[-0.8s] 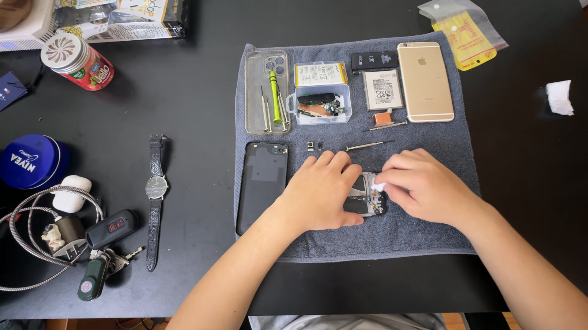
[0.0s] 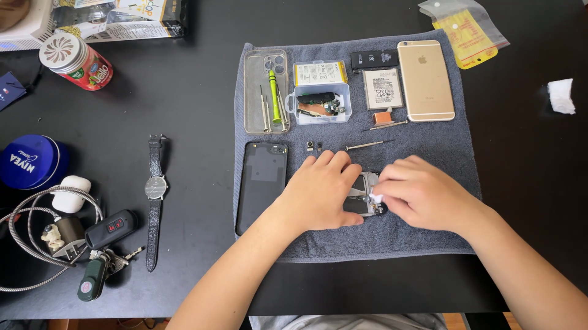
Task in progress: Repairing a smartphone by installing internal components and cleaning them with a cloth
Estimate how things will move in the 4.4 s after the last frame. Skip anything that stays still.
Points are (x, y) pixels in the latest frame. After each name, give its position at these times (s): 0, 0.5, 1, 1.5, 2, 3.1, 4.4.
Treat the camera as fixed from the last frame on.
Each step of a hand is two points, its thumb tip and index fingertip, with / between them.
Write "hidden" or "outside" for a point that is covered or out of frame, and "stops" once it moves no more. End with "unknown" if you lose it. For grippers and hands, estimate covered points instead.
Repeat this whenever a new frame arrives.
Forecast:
small white cleaning cloth: (376, 197) (377, 197) (388, 185) (383, 195) (377, 197) (378, 211) (382, 209)
right hand: (384, 193)/(377, 198) (384, 194)/(375, 196) (396, 185)/(389, 187) (391, 192)/(381, 197) (384, 195)/(383, 202) (386, 209)/(377, 213) (388, 206)/(384, 213)

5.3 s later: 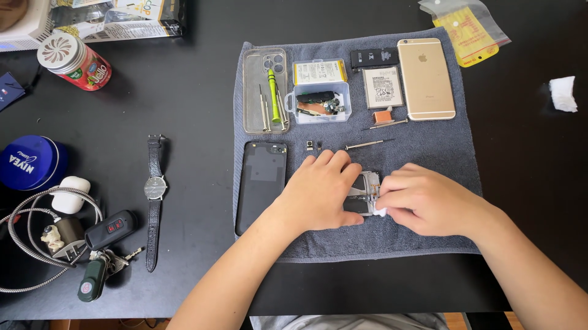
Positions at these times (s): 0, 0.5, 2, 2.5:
small white cleaning cloth: (379, 211) (379, 197) (375, 184) (375, 185)
right hand: (385, 210)/(378, 214) (387, 195)/(376, 196) (383, 182)/(378, 188) (384, 182)/(379, 187)

